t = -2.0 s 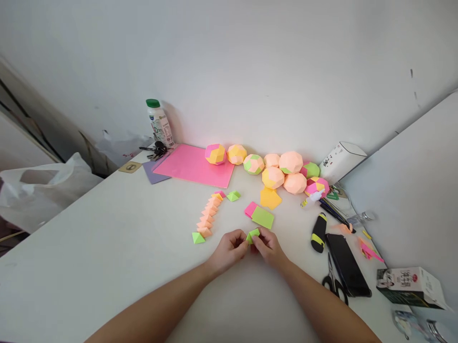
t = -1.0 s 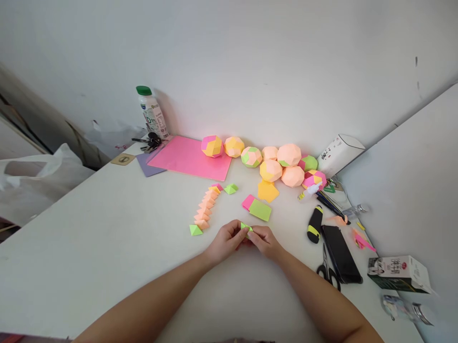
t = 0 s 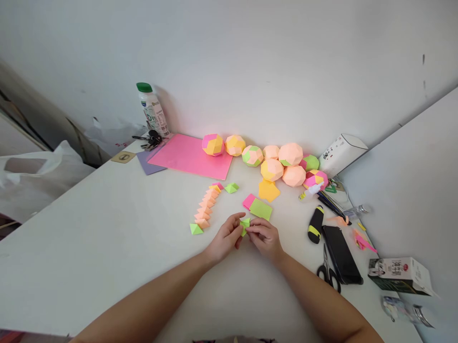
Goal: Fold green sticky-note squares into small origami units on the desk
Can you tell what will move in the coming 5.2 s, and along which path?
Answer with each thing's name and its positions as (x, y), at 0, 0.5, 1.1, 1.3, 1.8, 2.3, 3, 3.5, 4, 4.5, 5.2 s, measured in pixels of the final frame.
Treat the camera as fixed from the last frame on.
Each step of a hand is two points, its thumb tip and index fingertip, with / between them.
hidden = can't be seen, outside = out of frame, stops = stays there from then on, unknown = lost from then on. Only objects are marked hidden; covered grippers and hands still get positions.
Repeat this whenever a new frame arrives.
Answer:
green folded origami unit: (245, 226) (247, 225) (248, 224) (248, 224) (251, 228) (248, 229) (247, 226) (246, 226) (246, 225) (252, 217) (229, 190)
left hand: (244, 225)/(246, 215) (245, 223)/(248, 221) (246, 228)/(251, 220) (248, 230)/(251, 220) (249, 233)/(254, 222) (244, 224)/(249, 221) (243, 219)/(240, 226) (244, 219)/(242, 225) (243, 219)/(244, 222) (255, 252)/(261, 235) (257, 253)/(260, 236)
right hand: (249, 231)/(244, 232) (247, 233)/(243, 234) (249, 230)/(248, 232) (250, 229)/(250, 230) (248, 235)/(250, 219) (253, 233)/(250, 222) (252, 226)/(248, 227) (251, 226)/(246, 225) (253, 224)/(252, 225) (259, 219)/(258, 221) (235, 190)/(233, 192)

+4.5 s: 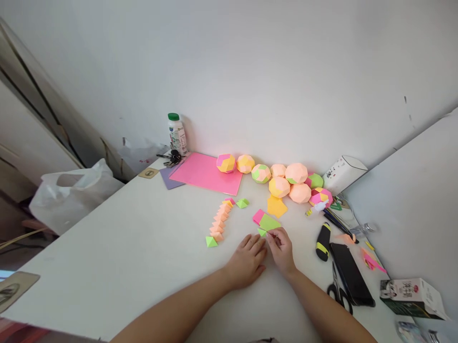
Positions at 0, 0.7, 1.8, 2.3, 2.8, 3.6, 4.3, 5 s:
green folded origami unit: (263, 232) (241, 206) stops
green sticky-note square: (270, 223) (270, 223) (270, 223) (275, 225) (273, 239) (273, 252) (274, 252) (276, 255)
left hand: (265, 268)/(271, 250) (267, 269)/(270, 251) (265, 269)/(270, 254) (264, 269)/(269, 254) (264, 250)/(265, 234) (261, 240)/(261, 243) (265, 249)/(253, 256) (260, 239)/(261, 239)
right hand: (269, 234)/(268, 236) (246, 206)/(244, 209) (267, 229)/(266, 217) (270, 227)/(271, 216) (273, 237)/(273, 241) (273, 255)/(269, 247) (271, 249)/(275, 257) (272, 249)/(273, 256)

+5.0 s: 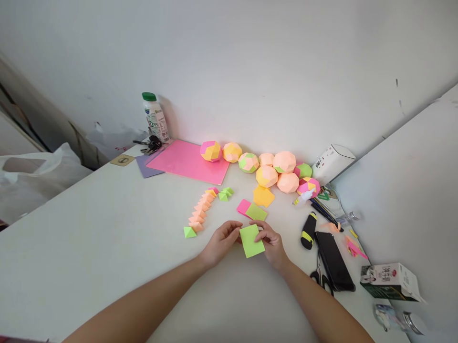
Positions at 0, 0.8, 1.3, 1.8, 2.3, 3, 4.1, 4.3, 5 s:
left hand: (242, 227)/(244, 227) (245, 230)/(239, 238) (245, 230)/(242, 236) (249, 241)/(249, 239) (247, 237)/(246, 237) (248, 240)/(249, 237) (249, 242)/(248, 245) (249, 243)/(247, 246) (249, 245)/(241, 253)
right hand: (254, 237)/(256, 244) (256, 238)/(254, 230) (249, 244)/(248, 247) (251, 238)/(251, 239) (251, 237)/(252, 238) (250, 238)/(250, 241) stops

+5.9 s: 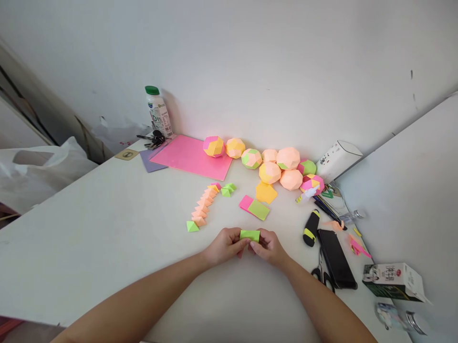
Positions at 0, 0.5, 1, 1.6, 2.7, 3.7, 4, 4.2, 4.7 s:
green sticky-note square: (250, 235) (248, 233) (249, 233) (258, 228) (251, 237) (249, 236) stops
left hand: (251, 239)/(244, 248) (250, 236)/(245, 244) (252, 239)/(246, 245) (244, 231)/(241, 235) (248, 232)/(246, 237) (248, 234)/(250, 238) (248, 235)/(250, 237) (249, 237)/(250, 237) (250, 239)/(250, 237)
right hand: (251, 244)/(252, 244) (256, 241)/(259, 243) (251, 240)/(251, 243) (257, 234)/(256, 235) (252, 238)/(244, 236) stops

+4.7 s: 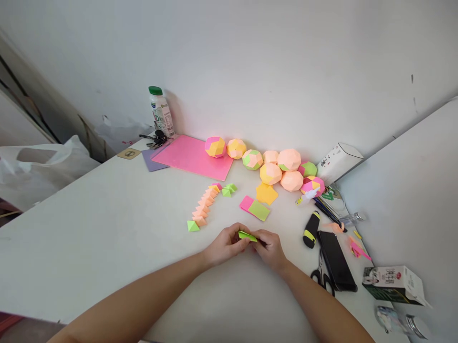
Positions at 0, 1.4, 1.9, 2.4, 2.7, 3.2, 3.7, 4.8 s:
left hand: (250, 239)/(250, 237) (250, 235)/(251, 234) (251, 238)/(248, 241) (252, 237)/(248, 241) (251, 234)/(250, 236) (252, 236)/(251, 238) (252, 239)/(248, 244) (249, 247)/(247, 249)
right hand: (253, 239)/(245, 237) (252, 238)/(249, 239) (254, 236)/(255, 239) (254, 236)/(255, 238) (253, 236)/(254, 234) (254, 235)/(252, 242) stops

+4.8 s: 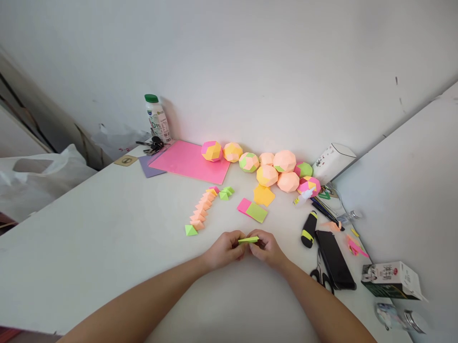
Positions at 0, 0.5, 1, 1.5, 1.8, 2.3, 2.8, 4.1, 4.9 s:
green sticky-note square: (248, 240) (246, 236) (250, 237) (248, 233) (247, 229) (252, 237) (250, 246) (245, 239) (246, 241)
left hand: (247, 249)/(245, 251) (247, 241)/(244, 246) (247, 244)/(244, 248) (247, 233)/(235, 234) (245, 231)/(234, 234) (248, 237)/(251, 238) (249, 238)/(241, 238) (248, 241)/(252, 232) (248, 242)/(252, 239)
right hand: (249, 247)/(250, 246) (259, 234)/(260, 238) (252, 239)/(253, 244) (253, 239)/(256, 244) (259, 239)/(259, 235) (254, 237)/(251, 239) (253, 241)/(258, 250) (251, 239)/(253, 250) (251, 238)/(253, 238)

